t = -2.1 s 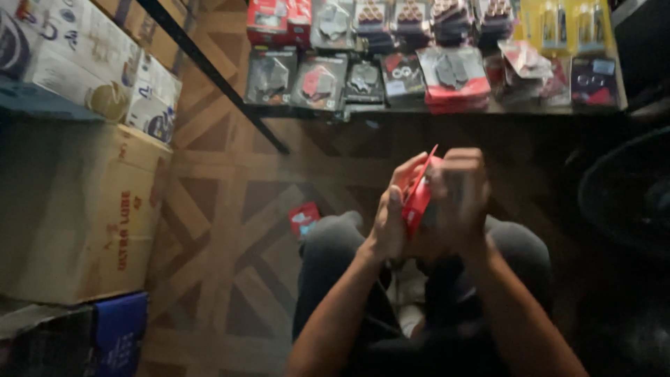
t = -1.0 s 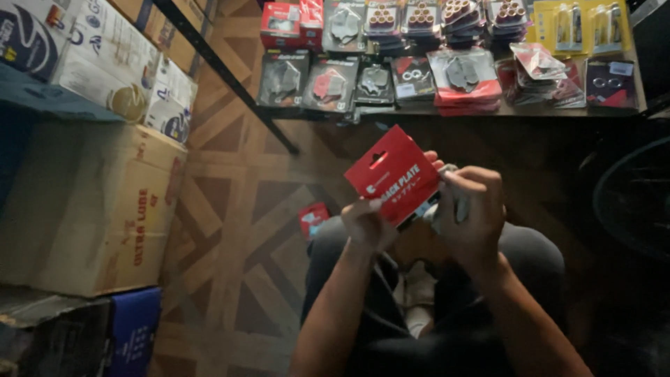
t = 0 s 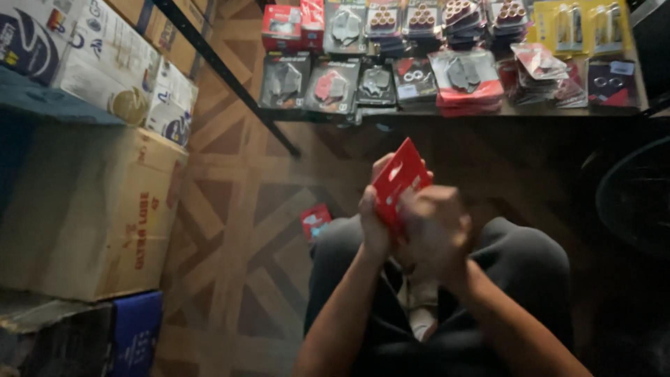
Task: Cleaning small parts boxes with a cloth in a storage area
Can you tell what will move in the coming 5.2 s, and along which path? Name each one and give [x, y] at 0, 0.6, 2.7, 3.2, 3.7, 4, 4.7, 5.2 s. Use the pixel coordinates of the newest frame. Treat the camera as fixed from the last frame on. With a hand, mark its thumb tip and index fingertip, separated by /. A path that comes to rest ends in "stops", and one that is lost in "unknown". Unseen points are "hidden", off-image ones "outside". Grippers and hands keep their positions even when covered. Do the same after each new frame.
red back plate box: [401, 186] [422, 203] [310, 186] [310, 177] [310, 170] [307, 183] stops
red back plate box: [282, 22] [282, 22] [282, 22] [282, 22] [282, 22] [282, 22] [282, 22] [259, 2]
light grey cloth: [417, 215] [446, 176] hidden [489, 229] [484, 223] [471, 213] [460, 198] [463, 189]
left hand: [364, 188]/[391, 156] [407, 198]/[433, 166] [317, 186]/[294, 178] [301, 176]/[289, 175] [325, 169]/[286, 162] [312, 102]/[293, 107] [262, 23]/[228, 21] [244, 22]/[207, 25]
right hand: [389, 223]/[405, 203] [445, 158]/[449, 154] unknown

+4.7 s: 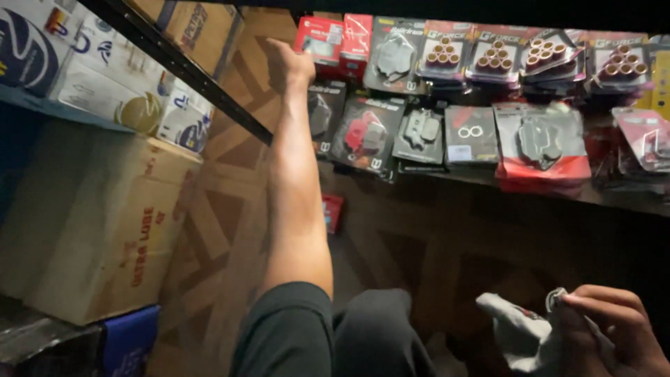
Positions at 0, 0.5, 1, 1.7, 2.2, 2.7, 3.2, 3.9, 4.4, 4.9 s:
red back plate box: [319, 40] [306, 37] [460, 281] [433, 301] [428, 297] [428, 299] [443, 305] [444, 301] [474, 316] [471, 308]
light grey cloth: [529, 333] [539, 338] outside [498, 371] outside outside outside outside outside outside
left hand: [306, 48]/[267, 41] [284, 63]/[241, 56] [434, 345]/[460, 283] [383, 307]/[454, 279] [365, 304]/[427, 268] [361, 299]/[434, 274] [375, 311]/[464, 298] [385, 312]/[436, 289] [447, 321]/[474, 334] [432, 307]/[456, 321]
right hand: [571, 326]/[580, 301] [585, 307]/[591, 295] outside/[609, 351] outside/[486, 350] outside outside outside [503, 362]/[509, 349] outside outside

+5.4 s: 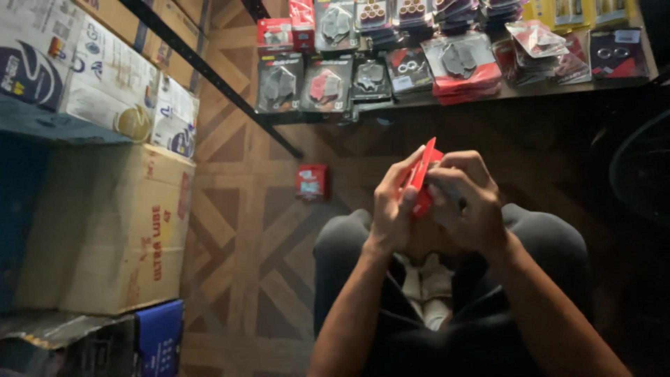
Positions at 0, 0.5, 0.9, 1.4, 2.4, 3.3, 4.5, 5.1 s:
red back plate box: [424, 178] [423, 172] [438, 129] [438, 141] [442, 139] [446, 139] [414, 147] [412, 137]
light grey cloth: [444, 191] [447, 187] [462, 162] [466, 171] [468, 167] [462, 172] [454, 166] [459, 172]
left hand: [420, 192]/[426, 147] [414, 170]/[418, 146] [422, 118]/[432, 99] [433, 135]/[437, 121] [445, 136]/[445, 116] [446, 138]/[449, 113] [406, 117]/[403, 134] [402, 114]/[404, 134]
right hand: [429, 186]/[427, 174] [429, 178]/[425, 173] [451, 111]/[455, 103] [441, 155]/[439, 146] [448, 144]/[448, 134] [464, 122]/[463, 116] [433, 130]/[433, 134] [432, 165]/[439, 147]

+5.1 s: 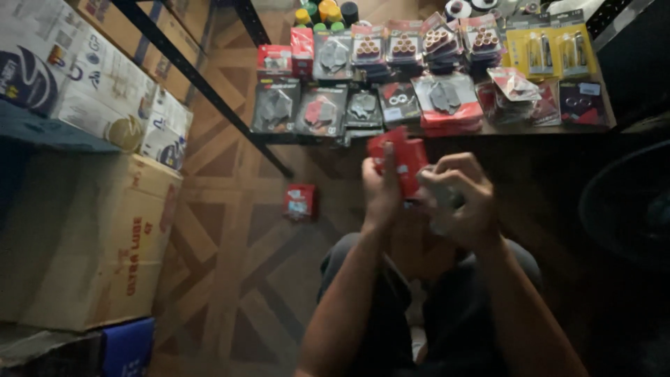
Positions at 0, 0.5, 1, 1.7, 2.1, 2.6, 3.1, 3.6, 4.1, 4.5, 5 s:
red back plate box: [399, 164] [388, 154] [378, 152] [402, 165] [394, 161] [405, 166] [413, 170] [417, 171] [420, 176] [411, 171] [423, 175]
light grey cloth: [441, 200] [439, 201] [414, 203] [418, 211] [411, 193] [424, 164] [419, 166] [426, 152] [440, 157] [427, 172] [437, 204]
left hand: [390, 143]/[391, 160] [346, 145]/[383, 139] [327, 163]/[371, 137] [367, 149]/[392, 151] [356, 159]/[387, 162] [378, 149]/[401, 133] [398, 162]/[413, 143] [402, 162]/[418, 144] [409, 163]/[428, 142] [384, 151]/[413, 152] [418, 159]/[418, 139]
right hand: [416, 192]/[423, 176] [433, 166]/[440, 160] [399, 177]/[390, 170] [424, 157]/[413, 165] [398, 193]/[398, 171] [407, 166]/[410, 167] [413, 179]/[403, 151] [423, 155]/[416, 137] [444, 158]/[432, 126] [423, 170]/[414, 145] [438, 168]/[440, 152]

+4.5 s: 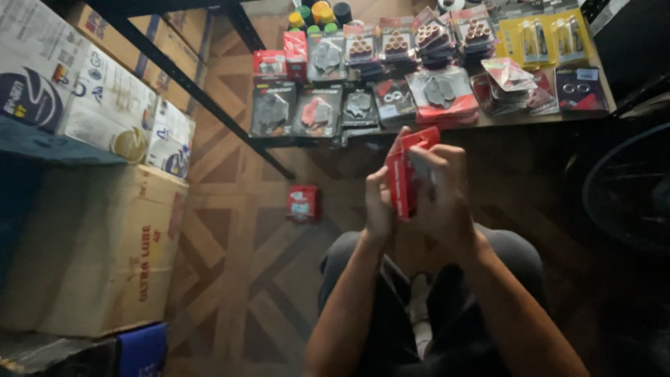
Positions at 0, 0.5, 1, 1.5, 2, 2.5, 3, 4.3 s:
red back plate box: [409, 172] [421, 176] [414, 176] [402, 170] [383, 158] [398, 168] [365, 162] [395, 165]
light grey cloth: [424, 173] [435, 203] [443, 189] [440, 215] [425, 209] [446, 194] [408, 207] [414, 213]
left hand: [382, 152]/[411, 152] [415, 159]/[416, 139] [412, 161]/[407, 141] [398, 155]/[395, 139] [373, 151]/[347, 152] [370, 164]/[381, 153] [344, 171]/[372, 144] [361, 168]/[387, 161]
right hand: [420, 171]/[410, 146] [435, 168]/[437, 152] [428, 164]/[429, 158] [411, 205]/[420, 201] [418, 184]/[414, 175] [455, 157]/[463, 149] [393, 196]/[396, 189] [404, 195]/[396, 184]

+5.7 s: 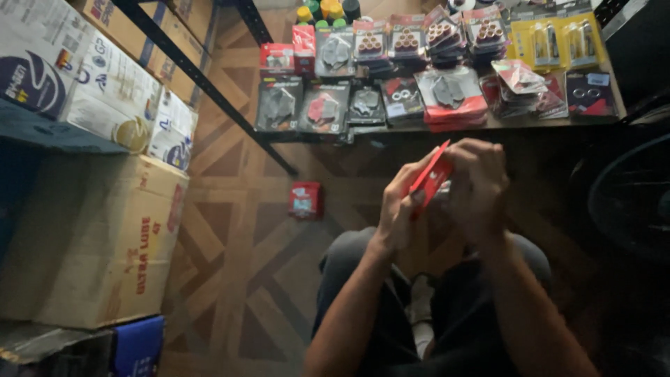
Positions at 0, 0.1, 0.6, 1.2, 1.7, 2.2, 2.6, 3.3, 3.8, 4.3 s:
red back plate box: [430, 178] [429, 179] [427, 174] [425, 179] [406, 171] [385, 179] [395, 190] [377, 174] [374, 162] [381, 165]
light grey cloth: [445, 190] [441, 191] [473, 191] [443, 211] [440, 200] [422, 216] [415, 198] [409, 218] [406, 200] [426, 185]
left hand: [426, 195]/[439, 150] [425, 194]/[438, 149] [419, 194]/[432, 150] [404, 189]/[437, 150] [375, 167]/[401, 172] [360, 140]/[372, 157] [362, 149]/[386, 167] [366, 158]/[394, 160] [363, 168]/[386, 139] [369, 158]/[379, 144]
right hand: [459, 157]/[439, 156] [447, 174]/[426, 171] [459, 173]/[446, 181] [469, 161]/[443, 171] [398, 199]/[398, 196] [389, 205]/[399, 213] [400, 189]/[399, 194] [390, 211]/[391, 182] [396, 203]/[379, 182] [423, 169]/[430, 136]

